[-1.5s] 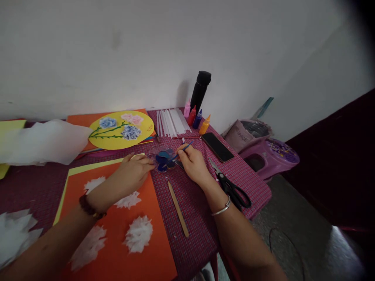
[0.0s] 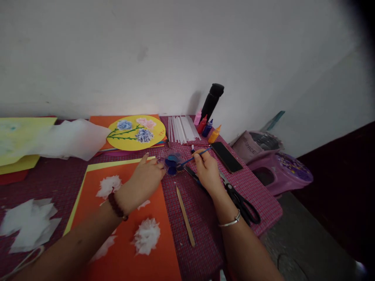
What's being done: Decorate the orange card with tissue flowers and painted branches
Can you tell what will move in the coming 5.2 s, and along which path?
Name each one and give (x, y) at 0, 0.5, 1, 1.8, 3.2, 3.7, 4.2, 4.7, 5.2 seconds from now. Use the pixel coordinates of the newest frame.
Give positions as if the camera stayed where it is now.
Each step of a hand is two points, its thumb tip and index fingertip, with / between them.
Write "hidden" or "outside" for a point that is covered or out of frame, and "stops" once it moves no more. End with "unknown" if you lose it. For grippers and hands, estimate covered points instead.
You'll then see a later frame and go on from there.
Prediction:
thin blue paintbrush: (194, 158) (192, 159) (197, 157) (200, 156) (196, 157) (189, 162) (192, 160) (197, 160) (200, 153)
left hand: (159, 173)/(165, 176) (159, 172)/(164, 175) (159, 172)/(164, 175) (158, 173)/(164, 174) (143, 168)/(154, 161) (90, 205)/(100, 196) unknown
right hand: (194, 155)/(191, 157) (196, 155)/(193, 157) (200, 153)/(197, 154) (205, 152)/(202, 152) (199, 151)/(198, 154) (193, 155)/(193, 158) (196, 157)/(195, 158) (203, 155)/(203, 156) (206, 152)/(209, 156)

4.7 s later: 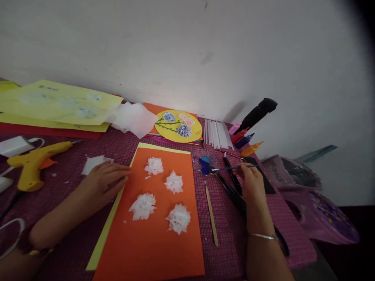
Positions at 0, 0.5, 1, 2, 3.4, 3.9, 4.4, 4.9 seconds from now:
thin blue paintbrush: (232, 168) (237, 162) (189, 149) (156, 142) (161, 147) (160, 147) (165, 137) (161, 140)
left hand: (126, 179)/(132, 175) (128, 184)/(135, 179) (126, 187)/(135, 185) (125, 191)/(134, 192) stops
right hand: (241, 164)/(239, 166) (245, 163)/(246, 168) (192, 147)/(192, 147) (153, 141)/(152, 144) (156, 149)/(154, 152) (157, 146)/(155, 151) (159, 136)/(160, 140) (158, 135)/(160, 140)

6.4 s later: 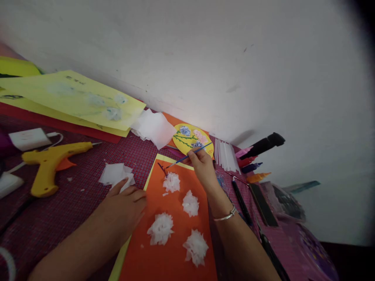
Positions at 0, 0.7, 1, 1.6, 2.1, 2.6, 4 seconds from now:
thin blue paintbrush: (189, 156) (185, 157) (185, 156) (182, 158) (187, 161) (184, 162) (187, 165)
right hand: (187, 151)/(188, 155) (181, 155)/(180, 158) (180, 155)/(179, 158) (181, 156)/(179, 158) (187, 159)/(186, 160) (184, 160)/(183, 161) (187, 162)/(186, 164)

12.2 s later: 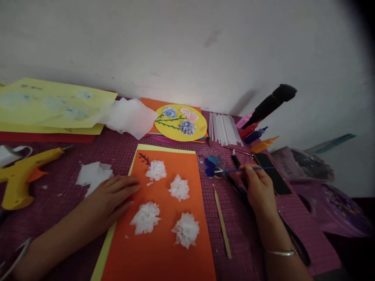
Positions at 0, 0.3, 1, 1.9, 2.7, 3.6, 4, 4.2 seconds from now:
thin blue paintbrush: (241, 169) (242, 169) (242, 172) (191, 186) (183, 185) (199, 182) (198, 170) (199, 174)
left hand: (130, 198)/(140, 189) (130, 200)/(141, 192) (127, 199)/(138, 192) (123, 202)/(143, 191) (127, 201)/(143, 191) (125, 198)/(142, 189) (123, 198)/(142, 193) (120, 197)/(142, 193)
right hand: (245, 165)/(240, 168) (247, 166)/(243, 168) (245, 169)/(242, 169) (196, 184)/(187, 185) (187, 185)/(178, 187) (202, 179)/(194, 181) (201, 169)/(199, 169) (200, 171)/(197, 175)

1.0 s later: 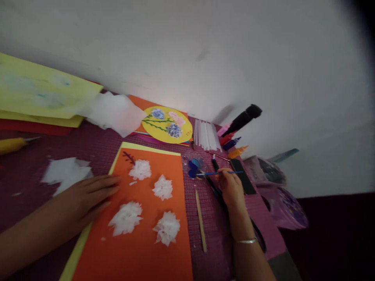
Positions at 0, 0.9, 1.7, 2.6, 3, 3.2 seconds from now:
thin blue paintbrush: (219, 173) (175, 184) (167, 183) (183, 180) (182, 170) (183, 173)
left hand: (104, 199)/(117, 193) (99, 203)/(123, 191) (103, 202)/(123, 191) (102, 199)/(122, 189) (99, 199)/(122, 193) (95, 198)/(122, 193)
right hand: (222, 171)/(220, 171) (180, 181)/(172, 183) (171, 183)/(163, 185) (186, 177)/(178, 180) (185, 169)/(183, 169) (184, 171)/(181, 174)

